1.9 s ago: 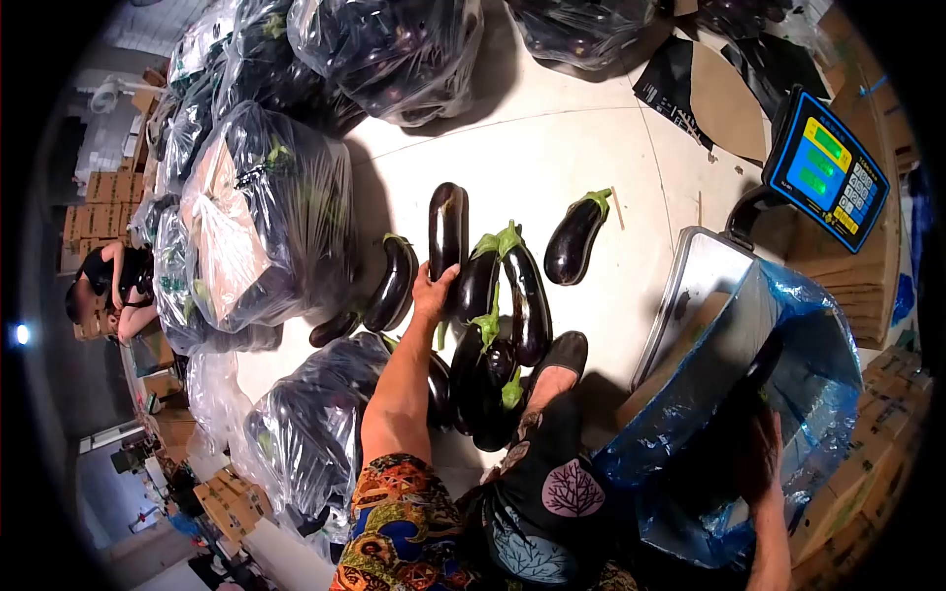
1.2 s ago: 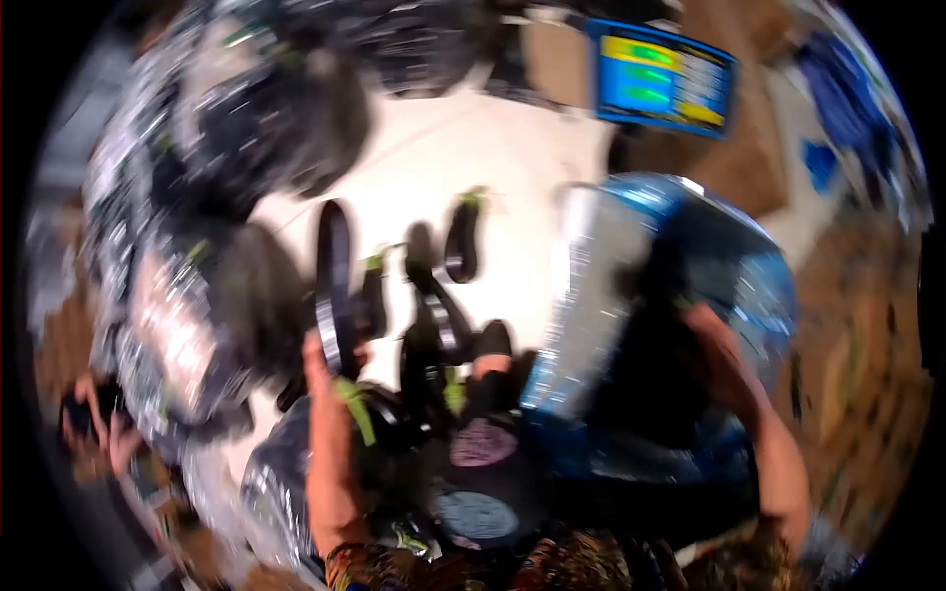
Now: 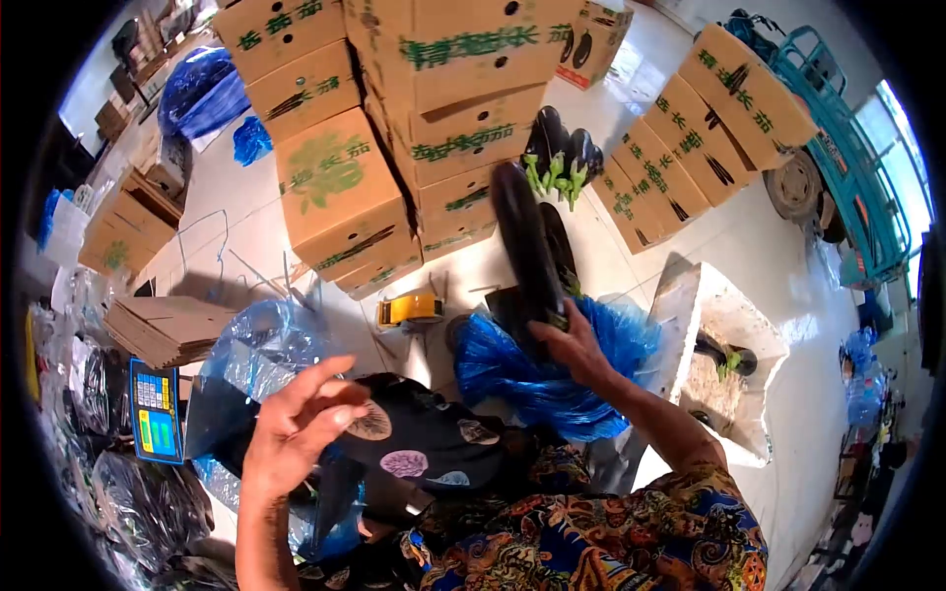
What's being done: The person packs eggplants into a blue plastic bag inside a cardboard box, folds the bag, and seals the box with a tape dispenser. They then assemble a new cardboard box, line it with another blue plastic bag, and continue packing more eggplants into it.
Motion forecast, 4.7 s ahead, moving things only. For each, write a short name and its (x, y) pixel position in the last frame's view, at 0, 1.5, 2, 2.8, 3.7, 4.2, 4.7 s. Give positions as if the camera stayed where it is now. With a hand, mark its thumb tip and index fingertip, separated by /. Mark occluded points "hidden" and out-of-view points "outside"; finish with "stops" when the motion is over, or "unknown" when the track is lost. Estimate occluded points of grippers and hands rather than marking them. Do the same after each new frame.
blue plastic liner bag: (273, 414) (273, 414) (273, 414) (286, 431) (294, 432) (302, 430) (286, 432)
plump eggplant with green stem: (321, 582) (321, 582) (321, 582) outside (252, 463) (275, 417) (264, 419)
left hand: (349, 415)/(349, 366) outside (308, 547)/(301, 555) outside/(307, 589) (228, 493)/(209, 459) (264, 434)/(243, 414) (265, 471)/(249, 454)
right hand: (534, 327)/(541, 309) (466, 262)/(467, 268) (261, 435)/(262, 434) (280, 479)/(276, 474) (270, 430)/(267, 426) (294, 432)/(286, 423) (273, 445)/(263, 437)

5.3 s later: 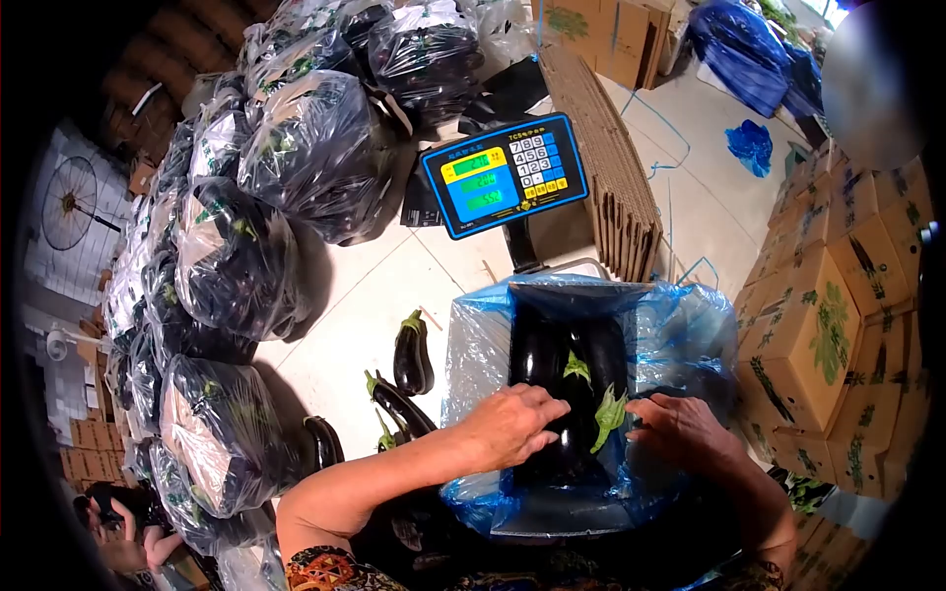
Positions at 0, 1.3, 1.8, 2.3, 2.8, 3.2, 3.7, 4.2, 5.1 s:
blue plastic liner bag: (588, 402) (583, 412) (570, 410) (582, 427) (580, 452) (584, 432) (592, 447) (588, 445) (585, 414)
left hand: (551, 437)/(565, 407) (501, 333)/(498, 329) (467, 320)/(448, 292) (516, 459)/(513, 455) (491, 538)/(505, 475) (478, 531)/(482, 520) (570, 483)/(607, 460) (576, 474)/(600, 462) (571, 465)/(598, 443)
right hand: (633, 435)/(630, 408) (664, 323)/(663, 324) (677, 392)/(688, 353) (693, 424)/(695, 424) (633, 494)/(638, 483) (637, 498)/(640, 484) (622, 498)/(618, 475) (621, 534)/(638, 521) (562, 434)/(557, 405)

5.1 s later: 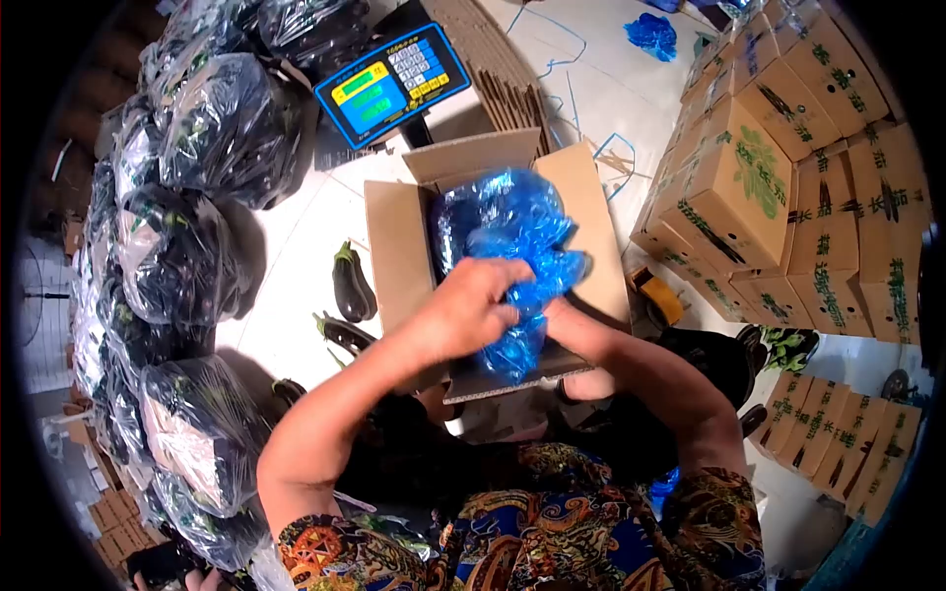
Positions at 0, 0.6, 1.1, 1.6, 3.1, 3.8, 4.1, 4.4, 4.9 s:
cardboard box: (497, 266) (497, 266) (497, 266) (497, 266) (497, 266) (497, 273) (495, 267) (498, 265) (475, 277)
blue plastic liner bag: (508, 266) (514, 263) (494, 251) (499, 239) (494, 262) (517, 271) stops
left hand: (497, 302)/(519, 275) (501, 233)/(501, 225) (516, 324)/(515, 318) (515, 351)/(529, 341) (453, 179)/(462, 135) (489, 258)/(481, 216) (503, 255)/(485, 215) (505, 260)/(486, 212) (419, 225)/(397, 183)
right hand: (490, 288)/(480, 265) (524, 307)/(512, 295) (488, 204)/(489, 203) (486, 277)/(485, 276) (502, 277)/(495, 260) (534, 402)/(516, 372) (518, 340)/(523, 298) (586, 240)/(601, 205) (496, 280)/(499, 238)

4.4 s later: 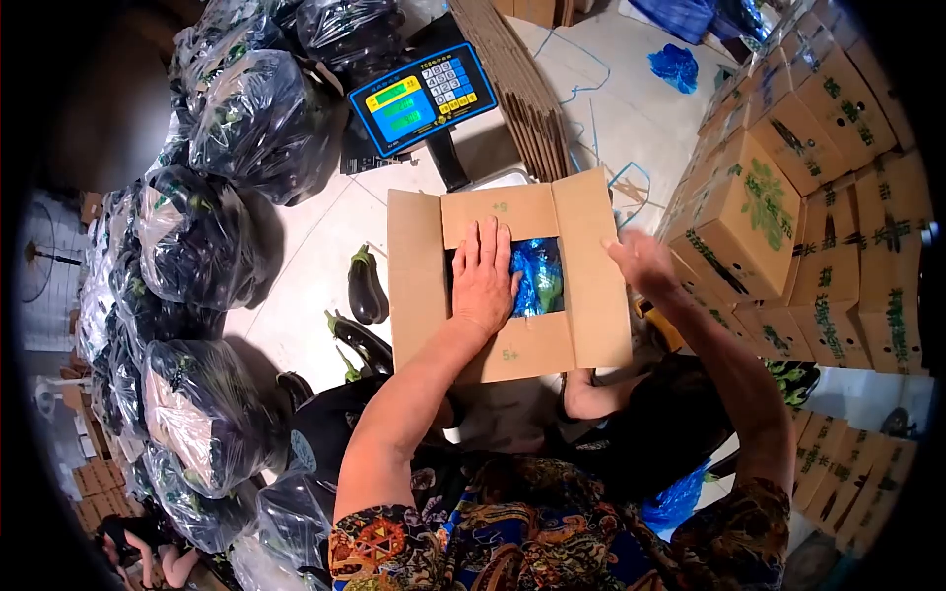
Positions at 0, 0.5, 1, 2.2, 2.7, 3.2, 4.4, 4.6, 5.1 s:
cardboard box: (510, 278) (488, 287) (511, 285) (524, 278) (520, 279) (525, 271) (488, 269) (488, 269) (499, 267)
yellow tape dispenser: (660, 318) (660, 318) (660, 318) (659, 305) (680, 286) (601, 239) (492, 258) stops
left hand: (517, 274)/(503, 227) (439, 233)/(422, 191) (504, 230)/(479, 183) (526, 200)/(517, 192) (527, 198)/(517, 193) (518, 181)/(520, 174) (391, 262)/(391, 285) (405, 263)/(407, 284) (460, 271)/(456, 281)
right hand: (594, 260)/(611, 228) (507, 291)/(513, 252) (522, 271)/(531, 231) (640, 297)/(652, 273) (671, 311)/(686, 289) (598, 291)/(615, 241) (531, 289)/(537, 248) (531, 286)/(533, 244) (540, 289)/(536, 246)

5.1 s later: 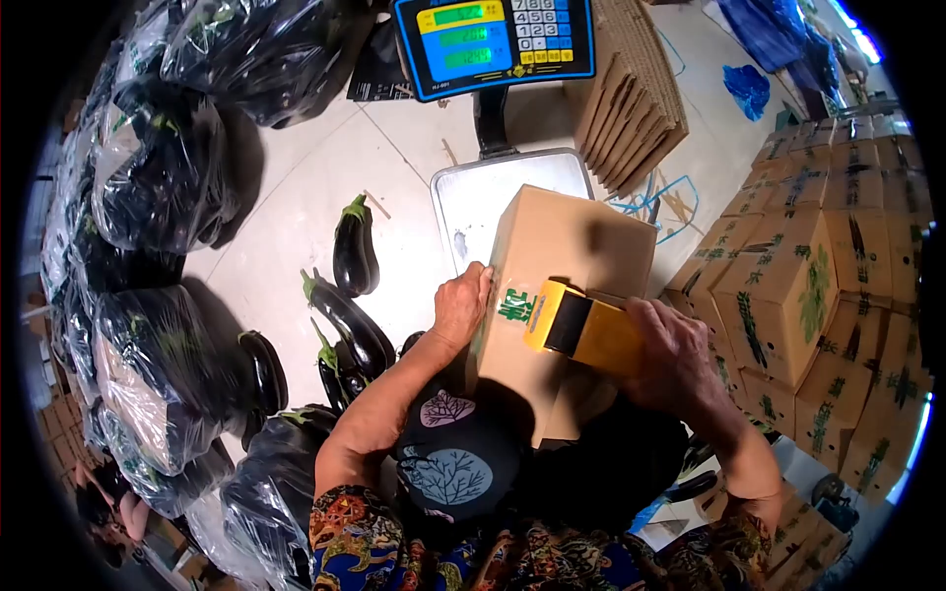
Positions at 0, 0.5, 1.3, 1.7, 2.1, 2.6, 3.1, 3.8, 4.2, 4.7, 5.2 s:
cardboard box: (559, 307) (603, 322) (606, 326) (608, 323) (580, 315) (533, 299) (531, 290) (574, 300) (566, 287) (521, 274) (521, 275)
yellow tape dispenser: (581, 327) (593, 333) (651, 344) (644, 339) (672, 348) (503, 275) (624, 327) (649, 345) (563, 281) (586, 307) (625, 341)
left hand: (488, 273)/(479, 281) (600, 245)/(590, 193) (607, 236)/(585, 210) (540, 215)/(531, 186) (534, 265)/(550, 275) (462, 224)/(455, 209) (460, 222)/(452, 212) (502, 227)/(516, 246) (490, 215)/(480, 207) (472, 198)/(459, 192) (466, 196)/(451, 195)
right hand: (611, 362)/(628, 315) (618, 362)/(638, 330) (674, 371)/(691, 334) (655, 362)/(668, 327) (674, 375)/(694, 340) (540, 316)/(557, 269) (634, 360)/(656, 327) (645, 367)/(669, 335) (589, 324)/(615, 278) (599, 347)/(629, 302) (623, 362)/(643, 336)

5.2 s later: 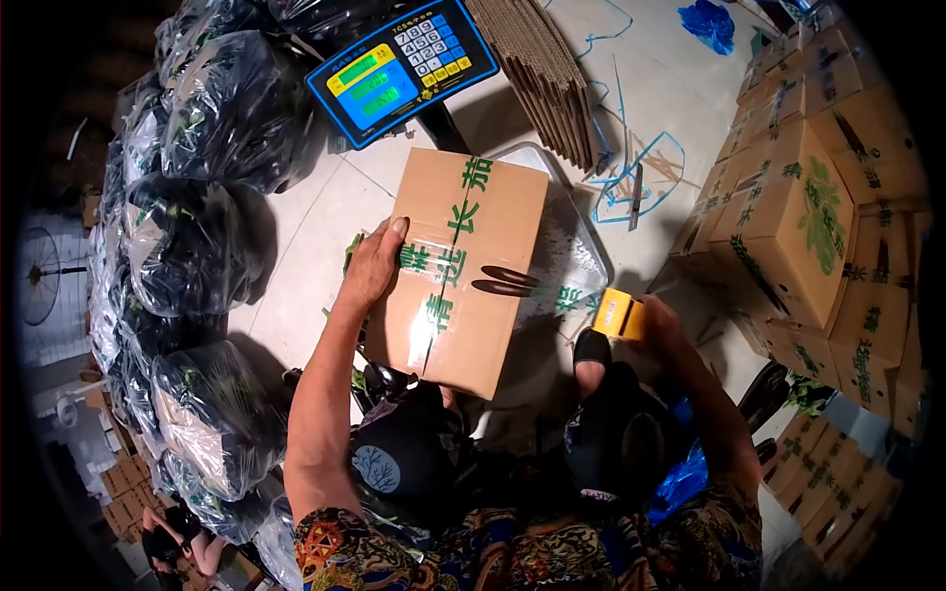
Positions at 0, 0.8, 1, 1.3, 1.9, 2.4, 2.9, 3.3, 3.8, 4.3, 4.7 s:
cardboard box: (458, 273) (450, 272) (442, 269) (440, 266) (525, 285) (547, 321) (515, 275) (559, 284) (533, 290) stops
yellow tape dispenser: (619, 316) (533, 284) (529, 284) (523, 282) (674, 218) (583, 253) (658, 244) (683, 304) (574, 272) (545, 275) (536, 277)
left hand: (399, 218)/(403, 219) (391, 213)/(402, 221) (385, 214)/(396, 219) (375, 212)/(388, 215) (542, 300)/(521, 216) (435, 330)/(453, 340) (394, 253)/(402, 256) (473, 212)/(456, 188) (507, 253)/(525, 261) (467, 244)/(494, 259) (479, 260)/(487, 265)
right hand: (622, 338)/(636, 308) (551, 306)/(555, 284) (547, 310)/(550, 287) (540, 297)/(540, 281) (695, 212)/(664, 197) (586, 245)/(579, 241) (675, 242)/(641, 224) (682, 315)/(677, 283) (578, 322)/(597, 247) (544, 325)/(561, 249) (541, 322)/(554, 251)

